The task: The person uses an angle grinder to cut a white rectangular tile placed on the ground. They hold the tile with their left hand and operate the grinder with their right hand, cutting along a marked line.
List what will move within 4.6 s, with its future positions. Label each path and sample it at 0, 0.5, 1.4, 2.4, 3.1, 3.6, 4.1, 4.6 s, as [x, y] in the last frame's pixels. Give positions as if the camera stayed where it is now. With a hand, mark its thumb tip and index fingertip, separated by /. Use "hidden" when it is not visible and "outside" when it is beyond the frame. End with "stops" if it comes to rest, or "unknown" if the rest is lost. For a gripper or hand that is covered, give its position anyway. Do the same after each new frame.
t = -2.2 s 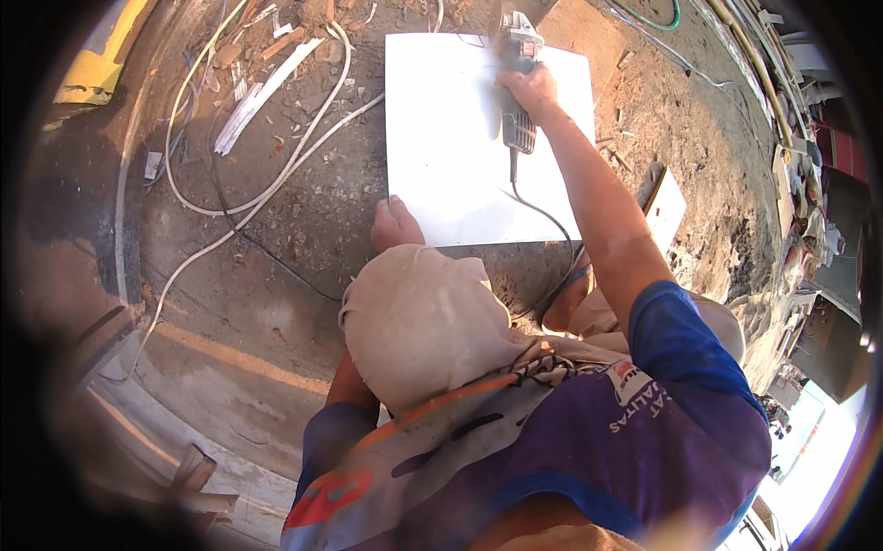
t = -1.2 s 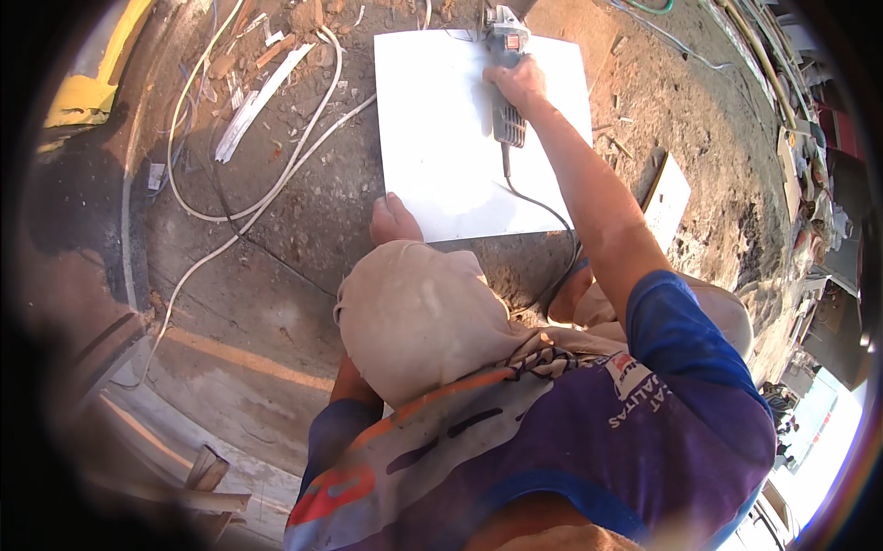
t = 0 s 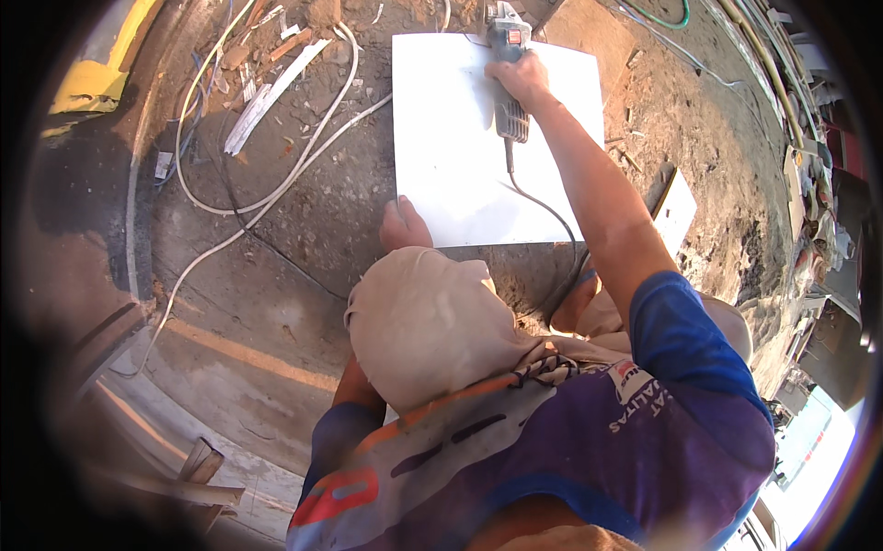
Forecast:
angle grinder: [510, 72] [507, 78] [507, 79] [523, 57] [537, 64] stops
left hand: [403, 198]/[404, 207] [403, 197]/[402, 203] [404, 197]/[403, 202] [386, 184]/[390, 192] [382, 177]/[384, 194] stops
right hand: [485, 71]/[512, 66] [483, 76]/[510, 71] [482, 79]/[510, 72] [507, 67]/[517, 50] [527, 73]/[538, 56] stops

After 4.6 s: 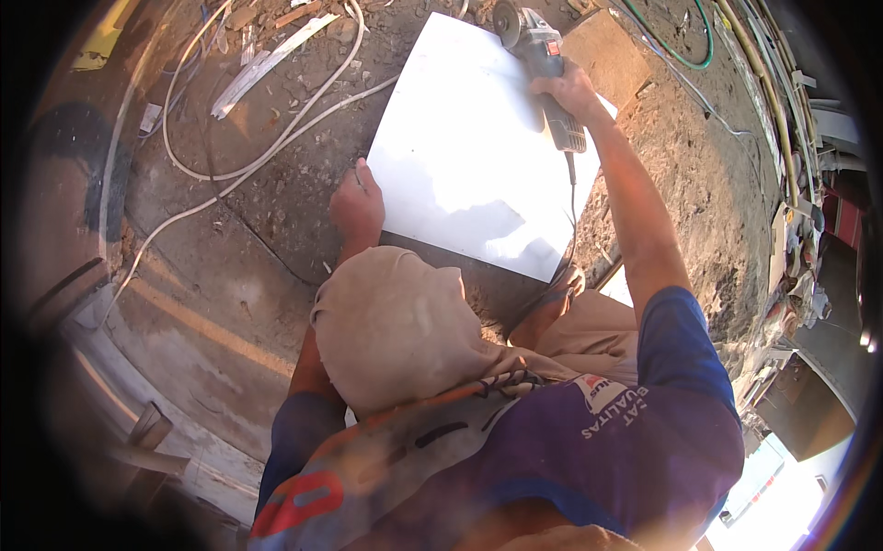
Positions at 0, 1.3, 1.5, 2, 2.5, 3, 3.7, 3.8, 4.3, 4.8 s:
angle grinder: [549, 76] [584, 90] [544, 88] [521, 91] [520, 97] [521, 107] [524, 117] stops
white rectangular tile: [490, 146] [486, 143] [485, 144] [486, 150] [485, 148] [529, 144] stops
left hand: [363, 162]/[362, 180] [376, 195]/[377, 214] [387, 217]/[393, 234] [398, 202]/[408, 224] [437, 234]/[440, 236] [527, 266]/[535, 273] [528, 268]/[535, 278] stops
right hand: [536, 85]/[550, 66] [568, 85]/[575, 82] [529, 89]/[541, 82] [502, 90]/[514, 86] [501, 96]/[514, 92] [503, 106]/[521, 100] [506, 121]/[527, 111] stops

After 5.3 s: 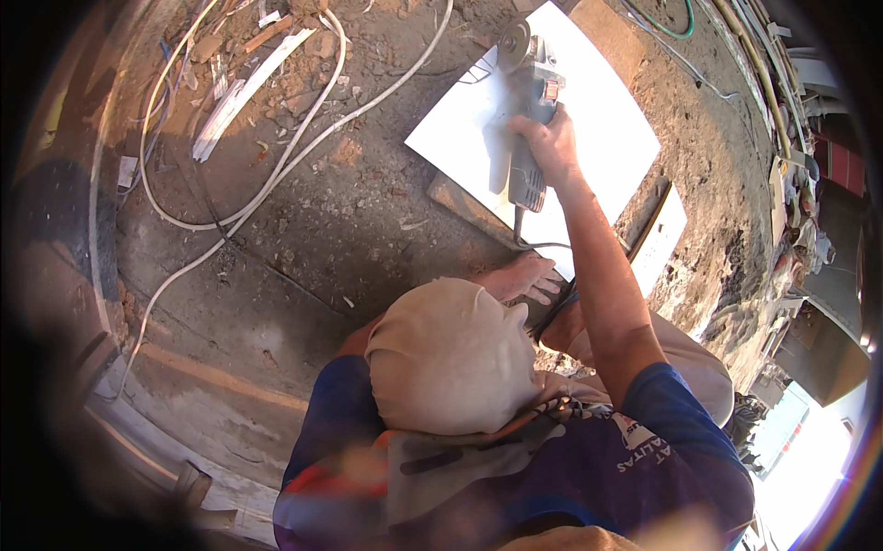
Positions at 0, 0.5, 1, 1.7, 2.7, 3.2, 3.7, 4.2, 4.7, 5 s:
angle grinder: [531, 114] [521, 112] [535, 108] [529, 106] [525, 136] [524, 136] [522, 135] [513, 140] [509, 145] [501, 149]
left hand: [550, 265]/[558, 273] [549, 262]/[554, 267] [550, 261]/[554, 268] [553, 261]/[556, 266] [549, 254]/[550, 256] [551, 255]/[550, 256] [549, 258]/[553, 256] [546, 260]/[549, 258] stops
right hand: [514, 125]/[534, 109] [507, 122]/[526, 110] [517, 116]/[536, 102] [511, 110]/[531, 99] [509, 148]/[524, 129] [508, 148]/[521, 131] [503, 148]/[518, 129] [490, 149]/[507, 131] [487, 146]/[504, 137] [480, 142]/[500, 139]

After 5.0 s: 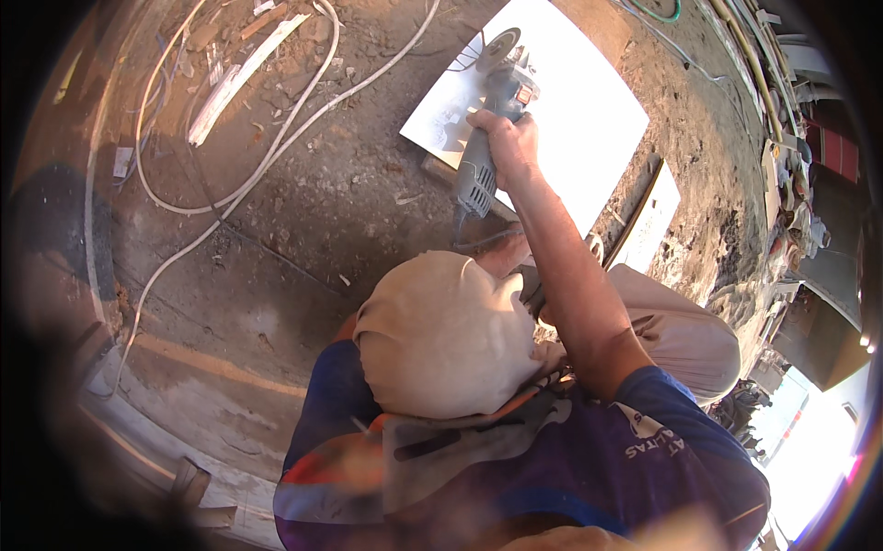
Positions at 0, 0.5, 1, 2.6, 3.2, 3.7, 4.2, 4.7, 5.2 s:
angle grinder: [493, 120] [484, 123] [494, 119] [524, 69] [512, 64] [521, 55] [521, 50] [521, 51] [514, 49]
white rectangular tile: [530, 124] [529, 124] [530, 122] [512, 116] stops
left hand: [539, 238]/[541, 239] [537, 239]/[539, 240] [535, 237]/[538, 237] [500, 224]/[503, 232] [505, 219]/[508, 224] stops
right hand: [473, 112]/[491, 111] [466, 115]/[485, 117] [474, 113]/[495, 112] [510, 79]/[519, 66] [494, 72]/[511, 57] [509, 66]/[520, 48] [509, 64]/[519, 43] [513, 70]/[523, 44] [503, 66]/[513, 40]

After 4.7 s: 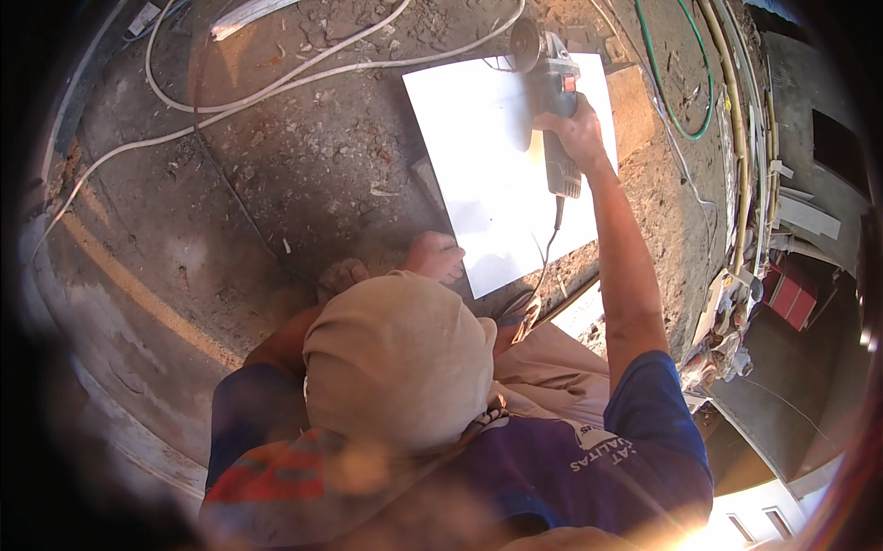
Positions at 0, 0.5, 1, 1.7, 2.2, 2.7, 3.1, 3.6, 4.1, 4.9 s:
angle grinder: [556, 107] [552, 103] [555, 99] [565, 101] [548, 96] [545, 107] [545, 106] [550, 102] [552, 144] [546, 117]
left hand: [462, 252]/[463, 255] [462, 253]/[463, 257] [462, 253]/[462, 257] [464, 252]/[463, 257] [463, 253]/[464, 258] [465, 253]/[464, 258] [465, 250]/[465, 256] [466, 251]/[468, 256] [448, 236]/[445, 238] [428, 156]/[418, 144]
right hand: [541, 120]/[560, 102] [535, 112]/[554, 94] [537, 110]/[555, 87] [550, 114]/[563, 93] [532, 108]/[549, 89] [529, 119]/[548, 97] [530, 120]/[549, 99] [530, 109]/[549, 98] [537, 139]/[545, 133] [529, 116]/[551, 112]

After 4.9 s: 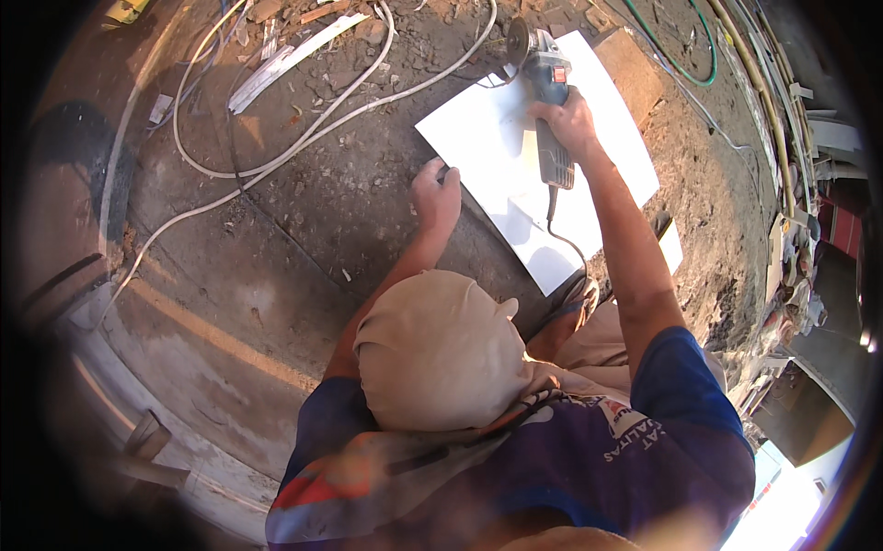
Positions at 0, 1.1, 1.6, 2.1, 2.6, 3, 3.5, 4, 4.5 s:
angle grinder: [550, 103] [556, 105] [553, 105] [551, 111] [569, 121] [545, 151] [560, 140] [554, 135] [492, 129]
white rectangular tile: [542, 156] [545, 156] [544, 155] [545, 156] [544, 155] [554, 169] [554, 173] [555, 172] [566, 172]
left hand: [454, 169]/[443, 160] [455, 169]/[444, 161] [454, 169]/[444, 160] [454, 169]/[442, 160] [424, 126]/[419, 116] [433, 172]/[428, 161] [437, 184]/[432, 168] [436, 186]/[426, 171] [478, 179]/[490, 201]
right hand: [534, 108]/[555, 97] [538, 112]/[561, 96] [535, 115]/[562, 95] [533, 119]/[559, 96] [551, 120]/[565, 111] [531, 157]/[551, 145] [541, 148]/[558, 131] [538, 143]/[557, 127] [495, 116]/[465, 115]

